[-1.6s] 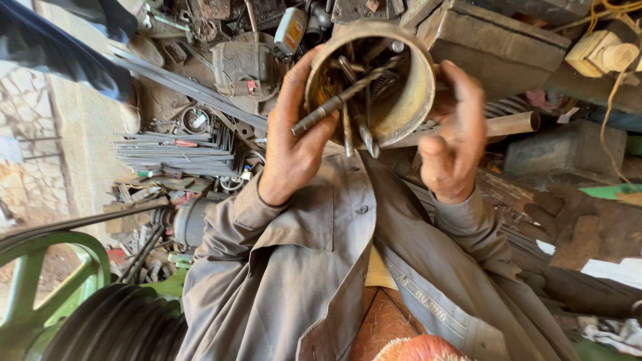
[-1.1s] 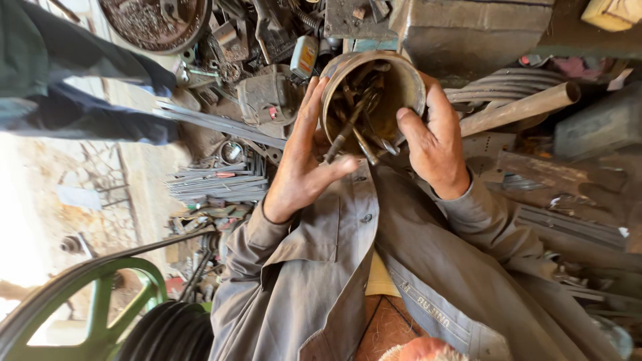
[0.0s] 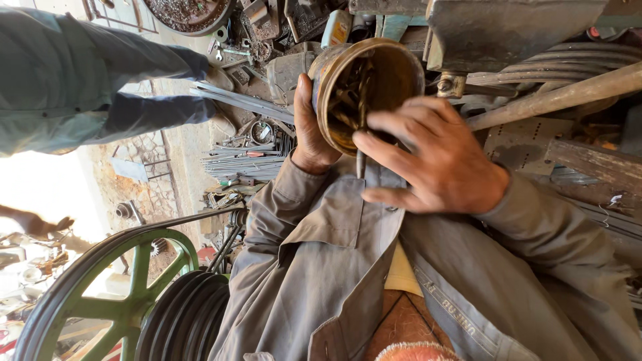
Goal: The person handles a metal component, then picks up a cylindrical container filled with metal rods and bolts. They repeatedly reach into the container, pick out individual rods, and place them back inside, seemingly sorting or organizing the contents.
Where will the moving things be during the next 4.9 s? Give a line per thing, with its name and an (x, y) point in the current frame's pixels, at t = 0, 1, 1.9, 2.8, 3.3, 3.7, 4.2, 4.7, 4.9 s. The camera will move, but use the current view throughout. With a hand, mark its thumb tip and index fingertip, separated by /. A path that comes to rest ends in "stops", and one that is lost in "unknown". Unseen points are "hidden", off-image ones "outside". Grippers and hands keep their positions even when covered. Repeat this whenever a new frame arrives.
cylindrical tin container: (367, 96) (355, 81) (333, 65) (338, 89) (334, 82) (360, 71) (358, 76) (354, 86) (359, 92)
pair of long twist drill bits: (362, 118) (368, 99) outside hidden hidden hidden hidden hidden hidden
bunch of metal rods and drill bits: hidden hidden hidden hidden hidden hidden hidden (382, 81) (376, 119)
left hand: (296, 78)/(355, 64) (290, 69)/(338, 43) (263, 54)/(316, 29) (264, 79)/(312, 58) (259, 65)/(313, 45) (281, 57)/(334, 37) (283, 66)/(340, 48) (276, 76)/(333, 49) (282, 76)/(335, 53)
right hand: (374, 191)/(373, 139) (387, 135)/(382, 108) outside unknown

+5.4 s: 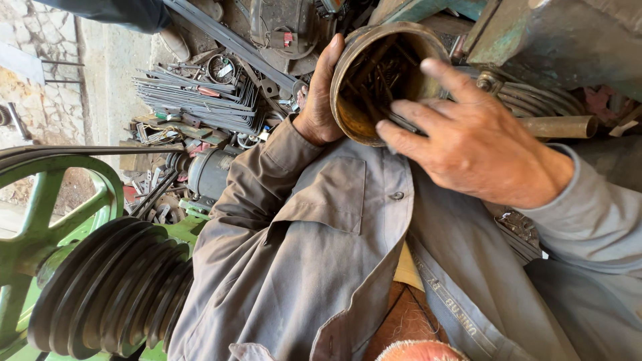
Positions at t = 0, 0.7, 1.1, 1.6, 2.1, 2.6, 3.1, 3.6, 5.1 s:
cylindrical tin container: (390, 84) (398, 75) (396, 69) (396, 77) (395, 71) (394, 57) (401, 60) (395, 56) (403, 62)
bunch of metal rods and drill bits: (403, 120) (416, 103) (423, 79) (450, 59) (495, 31) outside (435, 32) (451, 37) (439, 48)
left hand: (333, 42)/(384, 46) (340, 35)/(392, 39) (337, 28)/(389, 28) (339, 33)/(395, 34) (335, 30)/(396, 32) (337, 12)/(398, 8) (341, 21)/(400, 22) (331, 16)/(396, 16) (343, 27)/(394, 28)
right hand: (414, 141)/(386, 127) (422, 125)/(398, 117) (440, 100)/(431, 79) (487, 74)/(482, 57) (516, 59)/(516, 40) outside (477, 8)/outside (488, 22)/(478, 11) (451, 50)/(451, 39)

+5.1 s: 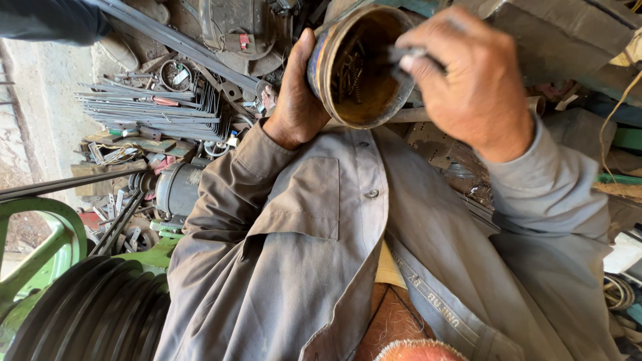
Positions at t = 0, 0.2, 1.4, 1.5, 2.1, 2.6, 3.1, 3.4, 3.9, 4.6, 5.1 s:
cylindrical tin container: (365, 66) (363, 68) (357, 92) (360, 93) (364, 96) (356, 97) (356, 97) (360, 99) (365, 94) (362, 94) (368, 98)
bunch of metal rods and drill bits: (399, 58) (377, 78) (371, 115) (371, 126) (367, 126) (364, 126) (366, 129) (368, 140) (368, 124) (369, 127) (370, 140)
thick steel rod: hidden hidden hidden hidden hidden (403, 85) (379, 79) (372, 103) (362, 137) (374, 81) (374, 90)
left hand: (302, 34)/(353, 32) (301, 35)/(351, 33) (303, 47)/(348, 52) (306, 49)/(351, 54) (315, 51)/(358, 60) (304, 52)/(353, 53) (301, 49)/(355, 52) (310, 51)/(363, 65) (304, 49)/(358, 51) (304, 42)/(361, 48) (310, 46)/(362, 57)
right hand: (411, 59)/(410, 49) (391, 76)/(391, 67) (377, 141)/(379, 102) (378, 119)/(373, 97) (371, 123)/(382, 117) (420, 88)/(423, 82) (400, 89)/(394, 82) (371, 96)/(360, 81) (387, 148)/(371, 141) (390, 91)/(382, 78) (363, 103)/(366, 96)

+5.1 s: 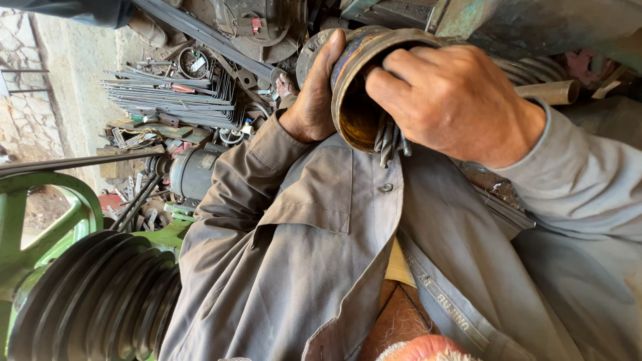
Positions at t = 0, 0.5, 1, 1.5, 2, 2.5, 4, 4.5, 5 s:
bunch of metal rods and drill bits: (389, 132) (382, 123) (389, 122) (392, 125) (392, 119) (386, 120) hidden hidden hidden
thick steel rod: (397, 79) (396, 89) (423, 72) (409, 71) (395, 70) (476, 52) hidden hidden hidden
left hand: (332, 32)/(385, 45) (323, 32)/(377, 41) (324, 35)/(384, 39) (331, 33)/(385, 40) (326, 34)/(383, 38) (322, 35)/(382, 43) (333, 41)/(386, 50) (334, 43)/(384, 51) (338, 44)/(384, 52)
right hand: (384, 93)/(388, 85) (410, 103)/(415, 92) (440, 85)/(453, 70) (403, 89)/(393, 72) (413, 83)/(410, 67) (489, 80)/(499, 53) (374, 102)/(372, 96) (367, 99)/(361, 90) (350, 104)/(356, 92)

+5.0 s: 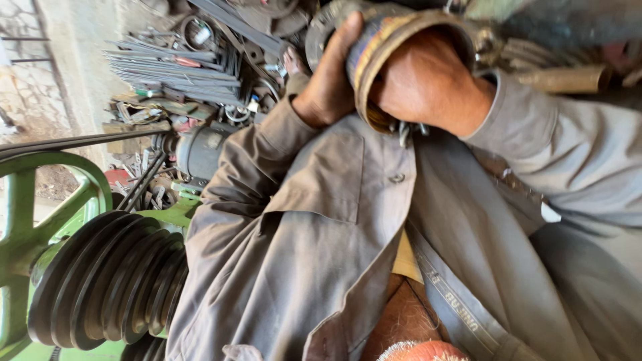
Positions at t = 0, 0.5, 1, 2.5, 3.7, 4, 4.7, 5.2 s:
cylindrical tin container: (409, 68) (411, 61) (421, 69) (415, 82) (405, 72) (396, 69) (409, 56) (401, 69)
bunch of metal rods and drill bits: hidden hidden hidden hidden (415, 98) (404, 92) (432, 65) (416, 73)
thick steel rod: hidden hidden hidden hidden (484, 59) (538, 35) hidden hidden
left hand: (351, 19)/(400, 28) (356, 8)/(409, 17) (368, 14)/(421, 26) (376, 30)/(418, 42) (351, 20)/(408, 28) (333, 16)/(402, 20) (321, 11)/(384, 17) (331, 7)/(391, 16)
right hand: (362, 86)/(368, 73) (371, 85)/(368, 70) (387, 88)/(380, 73) (386, 96)/(385, 76) (466, 77)/(463, 65) (496, 51)/(503, 36) (469, 13)/outside (430, 22)/outside

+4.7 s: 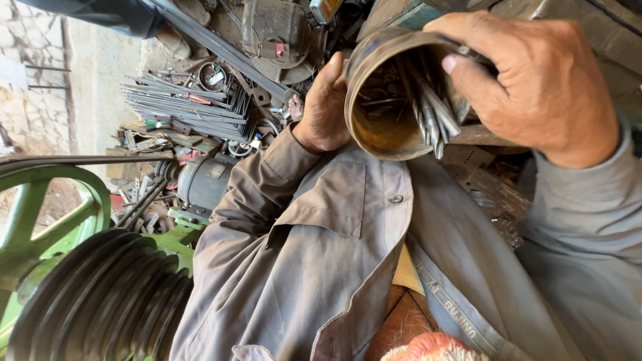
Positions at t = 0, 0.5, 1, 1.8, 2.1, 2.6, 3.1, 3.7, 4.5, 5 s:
cylindrical tin container: (406, 93) (399, 105) (396, 95) (394, 99) (389, 97) (399, 101) (404, 103) (403, 98) stops
bunch of metal rods and drill bits: (426, 105) (412, 112) (405, 103) (394, 91) (403, 111) hidden hidden hidden (411, 113) (415, 112)
left hand: (332, 56)/(385, 64) (341, 54)/(391, 64) (332, 59)/(383, 57) (335, 55)/(392, 65) (328, 57)/(379, 65) (343, 57)/(398, 51) (350, 62)/(396, 63) (349, 60)/(392, 64) (341, 59)/(386, 63) (343, 62)/(392, 62)
right hand: (456, 57)/(445, 34) (424, 65)/(415, 40) (406, 131)/(407, 102) (419, 134)/(406, 126) (447, 117)/(451, 85) (404, 118)/(408, 110) (376, 116)/(372, 99) (373, 108)/(369, 93) (433, 94)/(426, 80) (450, 92)/(444, 83)

